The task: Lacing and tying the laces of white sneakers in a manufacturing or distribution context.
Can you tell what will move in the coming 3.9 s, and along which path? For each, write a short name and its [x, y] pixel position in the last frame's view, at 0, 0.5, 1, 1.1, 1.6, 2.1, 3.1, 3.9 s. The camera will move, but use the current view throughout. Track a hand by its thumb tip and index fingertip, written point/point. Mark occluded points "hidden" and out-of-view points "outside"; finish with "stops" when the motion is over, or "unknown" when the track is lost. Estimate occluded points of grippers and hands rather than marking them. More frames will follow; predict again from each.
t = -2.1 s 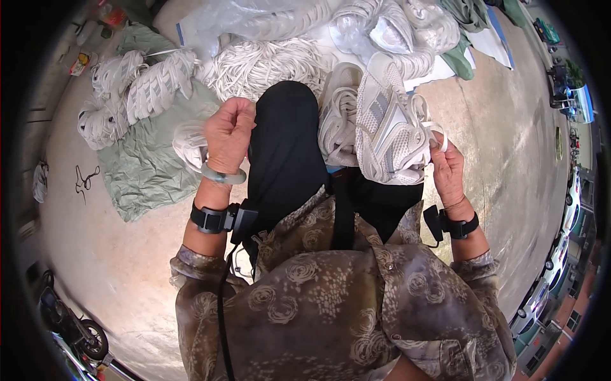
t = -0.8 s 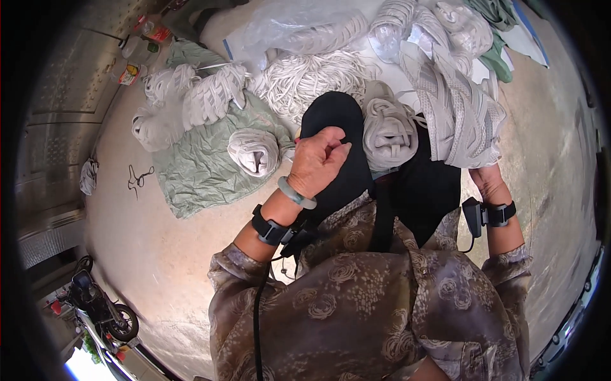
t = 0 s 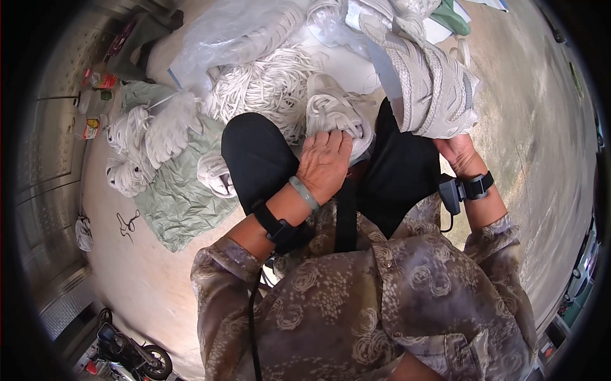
stack of laced white sneaker uppers: [428, 84] [434, 94] [435, 97] [435, 92] [444, 67] [443, 65] [315, 21] [185, 178]
stack of laced white sneaker uppers: [339, 116] [336, 116] [336, 117] [335, 115] [197, 110] [180, 181] [208, 194] [168, 219]
left hand: [340, 157]/[346, 136] [336, 153]/[345, 137] [338, 153]/[346, 132] [343, 148]/[349, 126] [224, 140]/[181, 127] [193, 189]/[181, 184] [230, 212]/[226, 207] [215, 207]/[200, 185]
right hand: [442, 107]/[429, 94] [446, 111]/[429, 99] [451, 117]/[436, 104] [454, 116]/[438, 105] [460, 108]/[450, 94] [465, 99]/[455, 89] [341, 24]/[335, 29] [232, 158]/[222, 141]

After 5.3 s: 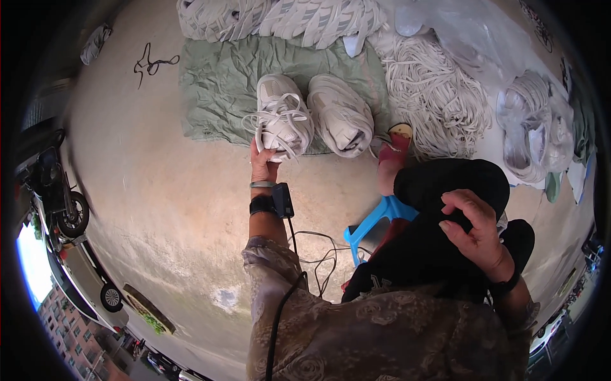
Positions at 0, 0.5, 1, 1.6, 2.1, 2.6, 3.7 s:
stack of laced white sneaker uppers: [283, 116] [283, 117] [288, 100] [294, 107] stops
stack of unlaced white sneaker uppers: [491, 216] [491, 216] [491, 216] [491, 216] [491, 216] [483, 200] [488, 221]
left hand: [272, 151]/[263, 130] [274, 154]/[258, 151] [290, 127]/[255, 117] [274, 99]/[249, 88] [480, 192]/[476, 167] [457, 201]/[455, 171] [463, 231]/[467, 190]
right hand: [442, 224]/[445, 195] [452, 218]/[452, 197] [497, 219]/[494, 202] [530, 239]/[526, 234] [484, 185]/[465, 181] [476, 168]/[469, 168] [489, 197]/[482, 189]

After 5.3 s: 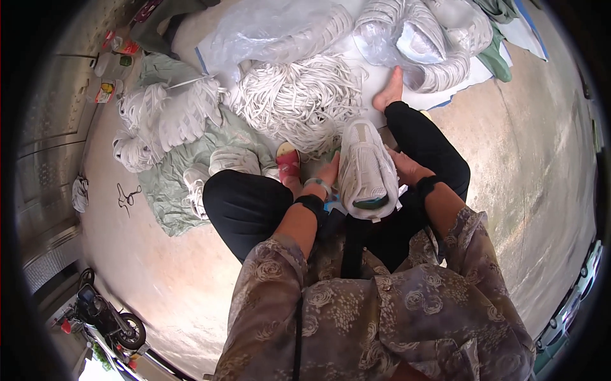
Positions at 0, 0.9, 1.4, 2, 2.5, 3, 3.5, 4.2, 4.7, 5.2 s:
stack of unlaced white sneaker uppers: [368, 170] [369, 157] [356, 145] [350, 142] [351, 143] [351, 141] [353, 145] [351, 149] [362, 152] [368, 155]
stack of unlaced white sneaker uppers: [235, 163] [235, 163] [235, 163] [235, 163] [235, 163] [235, 163] [235, 163] [235, 163] [242, 175] [244, 170]
left hand: [341, 155]/[340, 162] [341, 147]/[334, 145] [347, 144]/[333, 132] [355, 165]/[337, 133] [354, 165]/[338, 132] [354, 165]/[328, 139] [350, 172]/[331, 146] [236, 194]/[237, 197] [225, 194]/[244, 184] [228, 178]/[241, 174]
right hand: [381, 145]/[374, 153] [374, 121]/[362, 132] [375, 102]/[377, 104] [366, 135]/[363, 124] [367, 135]/[365, 123] [364, 138]/[369, 126] [362, 150]/[369, 132] [380, 153]/[378, 135] [380, 159]/[385, 139] [380, 159]/[385, 138]

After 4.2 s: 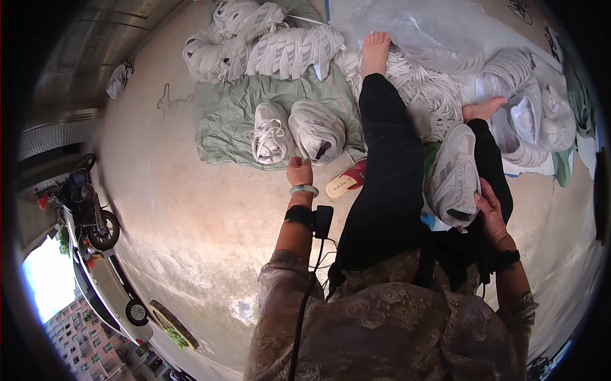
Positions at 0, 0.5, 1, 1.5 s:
left hand: [305, 154]/[303, 157] [288, 147]/[309, 147] [302, 133]/[313, 136] [293, 122]/[298, 127]

